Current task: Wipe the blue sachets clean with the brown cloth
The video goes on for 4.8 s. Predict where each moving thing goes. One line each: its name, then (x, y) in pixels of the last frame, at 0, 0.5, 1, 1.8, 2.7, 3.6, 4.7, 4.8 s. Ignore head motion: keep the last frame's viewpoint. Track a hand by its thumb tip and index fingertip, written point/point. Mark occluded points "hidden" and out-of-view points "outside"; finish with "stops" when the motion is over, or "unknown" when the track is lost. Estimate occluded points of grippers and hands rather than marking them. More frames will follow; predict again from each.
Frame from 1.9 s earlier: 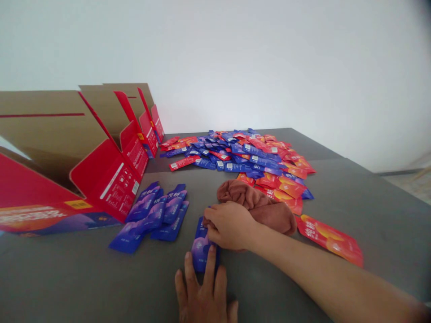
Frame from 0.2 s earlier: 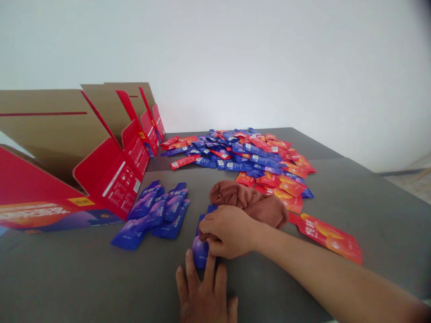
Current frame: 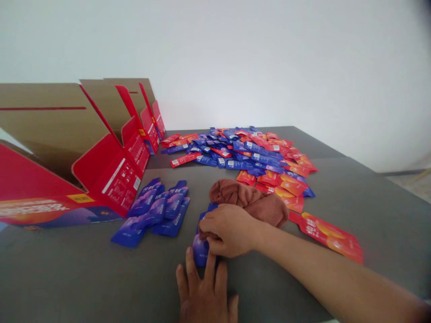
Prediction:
right hand: (210, 241)/(206, 237) (211, 230)/(209, 226) (209, 236)/(206, 232) (208, 241)/(207, 237) (209, 235)/(205, 231) (209, 235)/(205, 230) (209, 235)/(205, 230) (210, 229)/(208, 226)

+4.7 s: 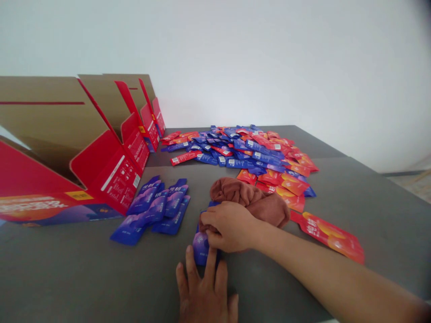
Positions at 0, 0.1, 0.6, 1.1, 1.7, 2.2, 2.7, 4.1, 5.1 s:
brown cloth: (253, 202) (256, 202) (253, 201) (253, 201) (257, 201) (252, 201) (261, 203) stops
right hand: (209, 234)/(205, 229) (210, 228)/(208, 224) (210, 237)/(206, 233) (209, 231)/(206, 226) (210, 233)/(206, 228) (209, 234)/(205, 230) (212, 222)/(211, 219) (210, 230)/(208, 225) (212, 221)/(212, 218)

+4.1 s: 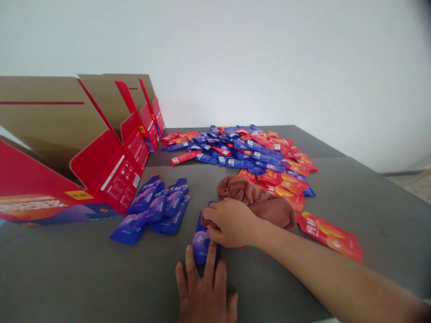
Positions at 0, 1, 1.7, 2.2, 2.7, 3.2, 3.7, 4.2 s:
right hand: (210, 229)/(208, 224) (212, 220)/(211, 218) (209, 228)/(207, 224) (209, 234)/(205, 229) (209, 229)/(207, 225) (210, 230)/(207, 225) (208, 236)/(205, 230) (211, 220)/(210, 218)

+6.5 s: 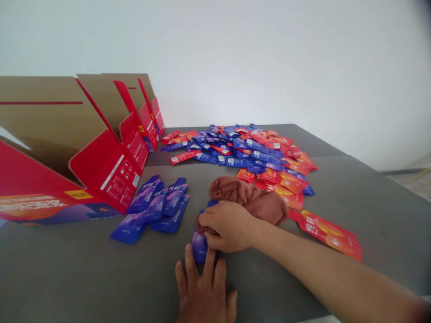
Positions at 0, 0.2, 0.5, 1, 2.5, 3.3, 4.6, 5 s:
right hand: (207, 236)/(203, 231) (208, 229)/(206, 224) (211, 221)/(210, 218) (208, 234)/(204, 230) (210, 221)/(209, 219) (207, 228)/(206, 224) (209, 228)/(207, 222) (208, 233)/(204, 228)

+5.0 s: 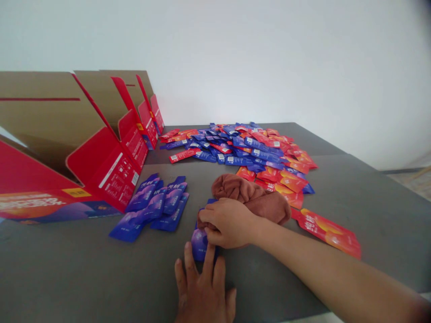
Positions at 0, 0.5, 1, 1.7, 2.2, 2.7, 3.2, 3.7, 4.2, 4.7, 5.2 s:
right hand: (208, 231)/(203, 226) (208, 222)/(207, 218) (208, 230)/(204, 226) (208, 225)/(207, 220) (208, 224)/(207, 219) (207, 231)/(203, 226) (210, 218)/(209, 215) (208, 230)/(203, 225) (209, 219)/(208, 216) (208, 226)/(206, 222) (207, 225)/(206, 221)

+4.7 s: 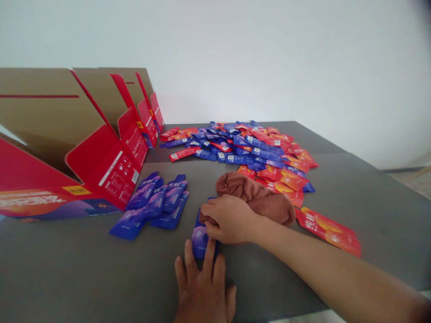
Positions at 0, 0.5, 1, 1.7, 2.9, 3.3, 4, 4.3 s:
right hand: (208, 224)/(206, 220) (207, 223)/(206, 219) (208, 230)/(204, 225) (211, 214)/(211, 212) (208, 221)/(207, 218) (208, 220)/(208, 217) (208, 226)/(204, 222) (210, 217)/(209, 214)

